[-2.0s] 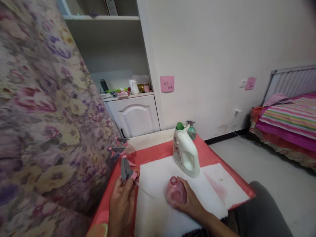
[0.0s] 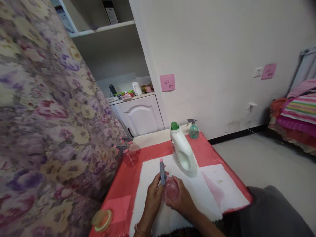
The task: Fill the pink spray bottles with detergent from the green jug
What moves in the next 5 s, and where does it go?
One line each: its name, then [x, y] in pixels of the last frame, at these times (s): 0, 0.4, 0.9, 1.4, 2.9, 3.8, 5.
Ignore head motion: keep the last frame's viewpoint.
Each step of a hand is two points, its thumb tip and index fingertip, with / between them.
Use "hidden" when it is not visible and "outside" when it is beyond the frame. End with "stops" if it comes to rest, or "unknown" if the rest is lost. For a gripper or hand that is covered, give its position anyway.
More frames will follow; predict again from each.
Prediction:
pink spray bottle: [171, 191] [172, 191] [170, 193] [168, 198] stops
left hand: [165, 181]/[166, 173] [166, 181]/[167, 173] [165, 183]/[166, 173] [165, 185]/[166, 174] [164, 173]/[164, 175] stops
right hand: [168, 203]/[173, 177] [169, 203]/[173, 178] [171, 193]/[173, 174] [165, 184]/[161, 180] [167, 182]/[167, 182] [165, 182]/[163, 181] [165, 181]/[165, 179]

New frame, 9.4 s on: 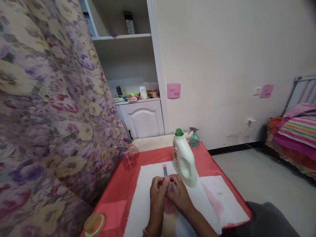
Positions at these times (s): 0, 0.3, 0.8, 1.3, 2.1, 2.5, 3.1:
pink spray bottle: [170, 205] [169, 204] [169, 204] [169, 200] [173, 199] stops
grey and pink spray head: [166, 175] [165, 175] [165, 174] [166, 179] [170, 179] [170, 179] [171, 181]
left hand: [168, 178]/[167, 182] [168, 177]/[166, 183] [168, 177]/[167, 181] [159, 189]/[162, 185] [158, 204]/[160, 200] [152, 200]/[153, 193] [153, 201]/[153, 194]
right hand: [167, 188]/[166, 182] [166, 186]/[167, 184] [168, 183]/[166, 183] [169, 207]/[176, 188] [181, 197]/[178, 183] [170, 206]/[178, 183] [172, 206]/[178, 184]

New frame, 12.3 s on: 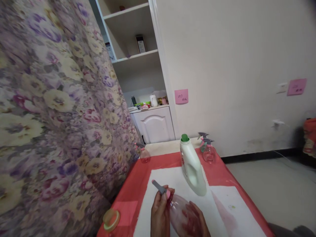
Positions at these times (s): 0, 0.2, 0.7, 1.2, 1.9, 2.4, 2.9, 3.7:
taller pink spray bottle: [184, 215] [183, 216] [183, 217] [184, 217] [186, 211] [183, 210] [180, 209] hidden
grey and pink spray head: [160, 188] [160, 188] [161, 188] [160, 188] [127, 176] [150, 181] [149, 185] [149, 185]
left hand: [165, 192]/[165, 187] [166, 193]/[166, 187] [166, 192]/[166, 187] [165, 192]/[166, 185] [138, 179]/[136, 170] [150, 188]/[152, 184] [154, 197]/[156, 188] unknown

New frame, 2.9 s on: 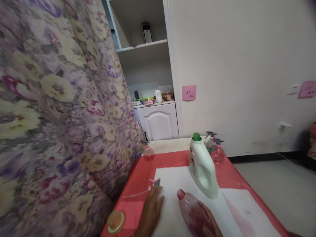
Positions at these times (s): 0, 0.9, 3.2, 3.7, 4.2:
taller pink spray bottle: [194, 212] hidden [169, 189] stops
right hand: [203, 223]/[197, 203] [217, 196]/[221, 188] unknown

